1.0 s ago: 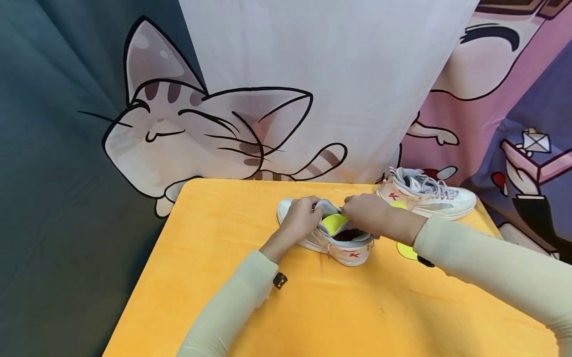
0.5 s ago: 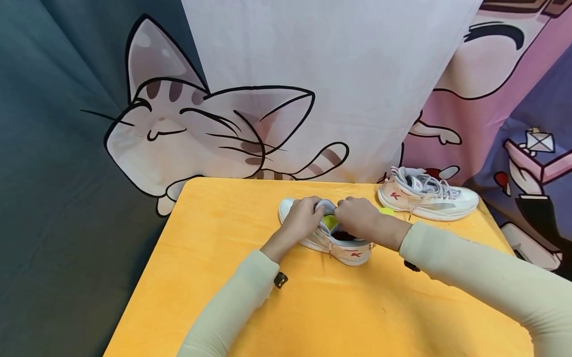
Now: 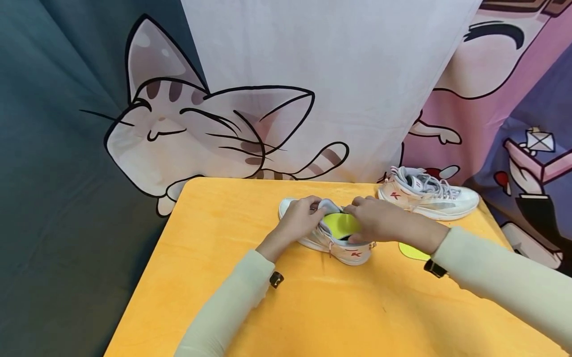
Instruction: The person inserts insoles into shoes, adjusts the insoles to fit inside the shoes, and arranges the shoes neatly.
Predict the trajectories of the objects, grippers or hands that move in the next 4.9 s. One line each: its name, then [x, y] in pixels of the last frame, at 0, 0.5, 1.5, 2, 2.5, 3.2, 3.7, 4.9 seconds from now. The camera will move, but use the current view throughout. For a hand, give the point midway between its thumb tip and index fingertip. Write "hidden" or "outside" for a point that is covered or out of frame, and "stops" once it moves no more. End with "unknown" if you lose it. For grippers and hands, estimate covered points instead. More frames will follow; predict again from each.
right hand: [346, 227] [364, 232] [362, 227] [354, 226] [366, 230] [365, 232] [357, 234] [358, 234]

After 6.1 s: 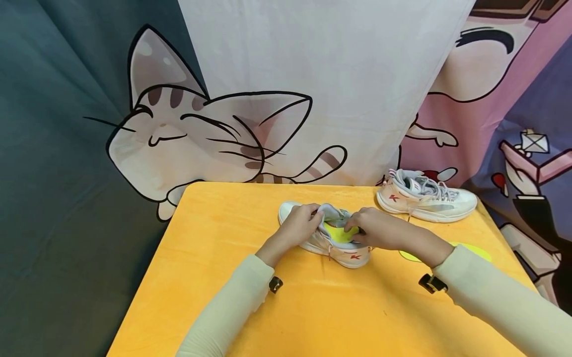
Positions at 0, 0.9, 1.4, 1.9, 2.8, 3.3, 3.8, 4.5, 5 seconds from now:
neon yellow insole: [340, 233] [332, 233] [336, 236] [326, 229] [316, 225] [325, 233] [325, 236] [328, 238] [324, 236]
right hand: [349, 238] [347, 253] [342, 239] [334, 242] [327, 254] [326, 236] [328, 242] [334, 240] [323, 246]

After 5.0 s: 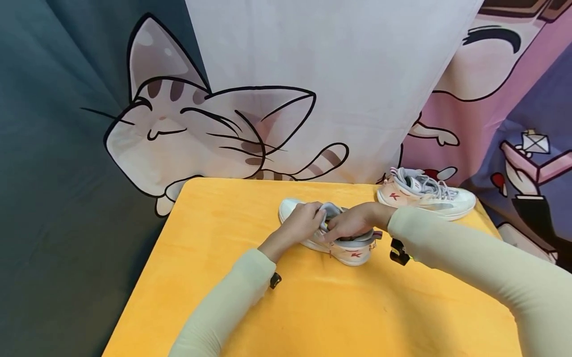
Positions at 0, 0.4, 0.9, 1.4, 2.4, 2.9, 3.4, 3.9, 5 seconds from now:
white sneaker with red logo: [328, 242] [328, 242] [327, 240] [332, 235] [322, 229] [315, 230] [314, 229] [314, 229] [311, 233]
neon yellow insole: [338, 233] [334, 232] [329, 230] [333, 229] [333, 229] [333, 229] [309, 226] [307, 224] [299, 235]
left hand: [324, 215] [325, 217] [326, 220] [329, 223] [321, 200] [315, 202] [307, 214] [306, 215] [303, 223]
right hand: [324, 243] [330, 246] [336, 250] [345, 211] [341, 231] [335, 235] [316, 251] [307, 256] [325, 258]

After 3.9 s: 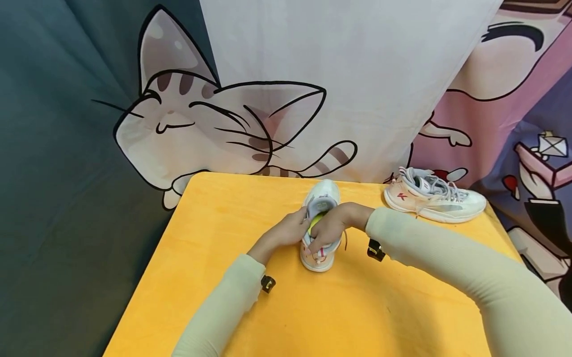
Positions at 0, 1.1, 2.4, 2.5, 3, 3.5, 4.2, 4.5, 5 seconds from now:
neon yellow insole: [316, 222] [306, 233] [309, 232] [310, 232] stops
left hand: [312, 212] [309, 221] [311, 219] [311, 218] [311, 216] [311, 216] [310, 216] [309, 215] [307, 224]
right hand: [313, 254] [331, 257] [331, 249] [331, 249] [330, 249] [330, 249] [323, 254] [333, 236] [327, 232]

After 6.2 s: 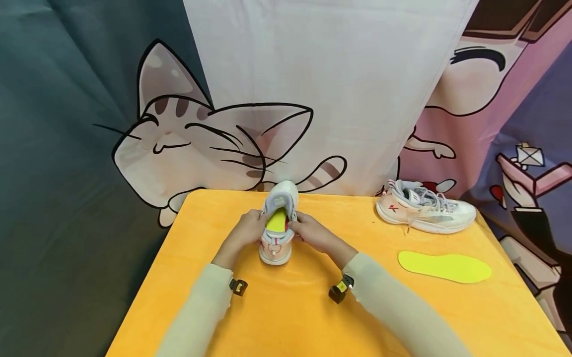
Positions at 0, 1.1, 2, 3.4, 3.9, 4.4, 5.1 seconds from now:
white sneaker with red logo: [280, 223] [267, 222] stops
white sneaker with red logo: [425, 210] [425, 210] [425, 210] [425, 210] [426, 208] [426, 208] [409, 213]
left hand: [267, 219] [251, 219] [249, 218] [286, 222] [315, 254] [323, 269] [324, 254]
right hand: [285, 220] [268, 222] [272, 216] [398, 198] [409, 207] [409, 209] [400, 217]

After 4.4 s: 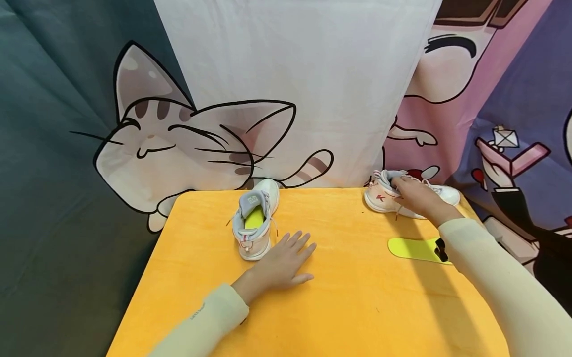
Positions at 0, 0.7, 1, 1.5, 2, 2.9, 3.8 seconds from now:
white sneaker with red logo: [411, 195] [395, 201] [375, 215] [353, 232] [352, 233] [350, 234] [337, 234]
left hand: [315, 261] [315, 247] [314, 238] [321, 227] [329, 224] [336, 233] [330, 243]
right hand: [396, 197] [387, 206] [372, 226] [351, 248] [356, 243] [359, 232] [352, 231]

